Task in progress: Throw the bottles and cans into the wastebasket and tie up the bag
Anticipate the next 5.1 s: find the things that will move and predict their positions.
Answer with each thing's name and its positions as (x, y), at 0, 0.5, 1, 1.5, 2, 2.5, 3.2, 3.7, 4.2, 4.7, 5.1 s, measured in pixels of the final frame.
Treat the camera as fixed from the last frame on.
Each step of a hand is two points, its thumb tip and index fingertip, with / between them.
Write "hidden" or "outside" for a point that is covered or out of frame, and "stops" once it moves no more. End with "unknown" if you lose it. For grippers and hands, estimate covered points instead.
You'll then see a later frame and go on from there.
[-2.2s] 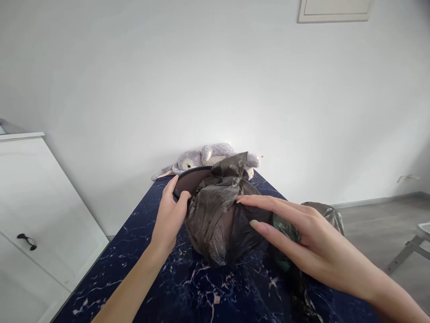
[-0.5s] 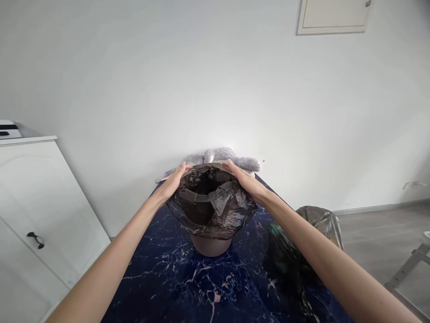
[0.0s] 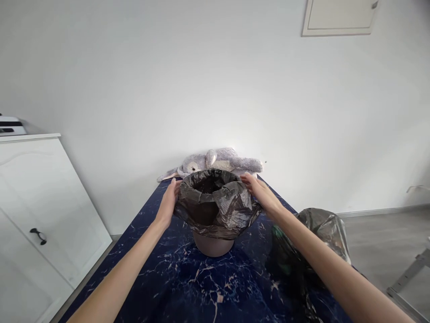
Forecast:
mauve wastebasket: (214, 223) (220, 212) (266, 194) (269, 190) stops
black bin liner: (215, 202) (221, 195) (268, 179) (272, 177) stops
left hand: (180, 182)/(187, 180) (206, 235)/(200, 214) (192, 236)/(193, 229) (190, 237)/(192, 231) (189, 232)/(190, 226) (184, 225)/(183, 223) (181, 227)/(181, 224) (178, 227)/(172, 218) (179, 229)/(168, 220) (178, 231)/(168, 222) (180, 231)/(172, 221)
right hand: (244, 172)/(235, 178) (228, 202)/(228, 195) (265, 189)/(267, 169) (240, 259)/(232, 232) (203, 246)/(206, 232) (205, 245)/(206, 232) (206, 246)/(207, 233) (206, 248)/(208, 233) (206, 248)/(208, 234) (209, 250)/(208, 236) (214, 275)/(211, 255)

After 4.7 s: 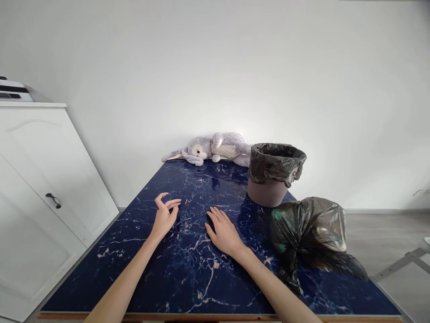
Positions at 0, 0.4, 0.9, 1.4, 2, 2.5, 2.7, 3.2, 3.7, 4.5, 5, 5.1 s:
filled black trash bag: (308, 233) (308, 233) (308, 233) (308, 233) (308, 233) (308, 233) (308, 233) (308, 233) (309, 225) (256, 243) (239, 238) (238, 235)
left hand: (178, 205)/(170, 196) (181, 205)/(174, 196) (181, 208)/(174, 198) (185, 213)/(180, 200) (186, 212)/(183, 200) (187, 213)/(184, 201) (187, 213)/(185, 201) (187, 213)/(186, 203) (188, 213)/(187, 204) (239, 264)/(250, 259) (222, 249)/(230, 250) (218, 242)/(224, 242)
right hand: (206, 224)/(206, 213) (210, 245)/(208, 229) (215, 260)/(211, 241) (217, 260)/(213, 242) (220, 258)/(215, 247) (220, 260)/(214, 249) (222, 259)/(214, 251) (313, 283)/(301, 273) (302, 259)/(293, 253) (261, 275)/(253, 274) (247, 276)/(243, 267) (251, 273)/(248, 266)

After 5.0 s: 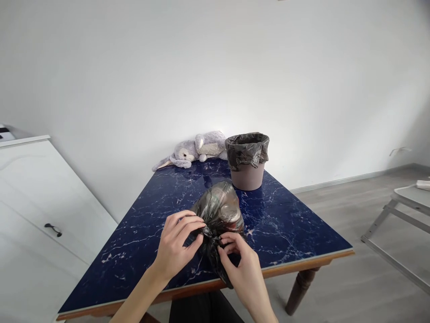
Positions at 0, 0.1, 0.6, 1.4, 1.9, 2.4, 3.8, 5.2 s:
filled black trash bag: (218, 220) (217, 218) (209, 216) (202, 221) (192, 232) (195, 234) (200, 237) (202, 247)
orange soda can: hidden hidden (220, 224) (216, 232) (208, 238) (207, 240) (219, 263) hidden
orange can with green lettering: hidden hidden hidden (226, 207) (221, 207) (224, 209) (234, 225) (232, 228)
left hand: (199, 229)/(205, 228) (195, 224)/(200, 223) (182, 220)/(185, 209) (162, 206)/(163, 208) (183, 268)/(196, 266) (189, 262)/(191, 263) (213, 292)/(228, 264) unknown
right hand: (223, 246)/(221, 240) (225, 243)/(224, 239) (233, 239)/(234, 234) (226, 257)/(220, 257) (227, 283)/(214, 283) (229, 281)/(214, 280) outside/(199, 313) (252, 234)/(253, 229)

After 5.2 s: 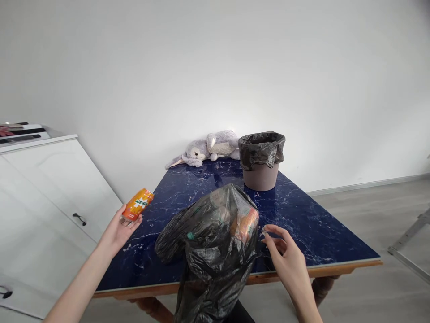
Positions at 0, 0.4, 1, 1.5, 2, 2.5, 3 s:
right hand: (266, 233)/(266, 228) (263, 234)/(263, 229) (260, 235)/(259, 231) (258, 237)/(258, 233) stops

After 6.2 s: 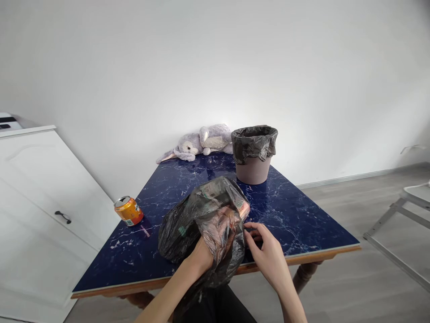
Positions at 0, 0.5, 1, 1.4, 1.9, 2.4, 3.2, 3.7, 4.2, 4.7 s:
filled black trash bag: (205, 227) (210, 229) (213, 227) (216, 231) (213, 232) (214, 233) (213, 234) (215, 232) stops
orange can with green lettering: (236, 215) (212, 224) (184, 235) (158, 244) (105, 247) (115, 235) (110, 236) stops
clear bottle with teal cap: (200, 223) (200, 223) (200, 223) (200, 223) (200, 223) (200, 223) (200, 223) (200, 223) (189, 222) (151, 234)
right hand: (246, 230)/(244, 228) (237, 233)/(242, 245) (247, 230)/(248, 242) (257, 224)/(257, 237) (254, 225)/(255, 236) (253, 225)/(254, 236) (251, 227)/(253, 237) (257, 227)/(258, 235) (255, 227)/(256, 236) (259, 225)/(258, 233)

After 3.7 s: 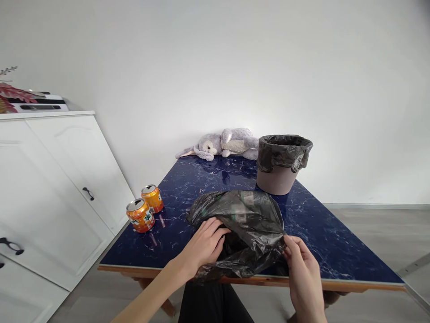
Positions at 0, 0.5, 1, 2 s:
clear bottle with teal cap: (230, 214) (229, 217) (224, 219) (175, 189)
left hand: (222, 237)/(231, 235) (218, 222)/(214, 211) (214, 228)/(210, 211) (175, 169)/(166, 175)

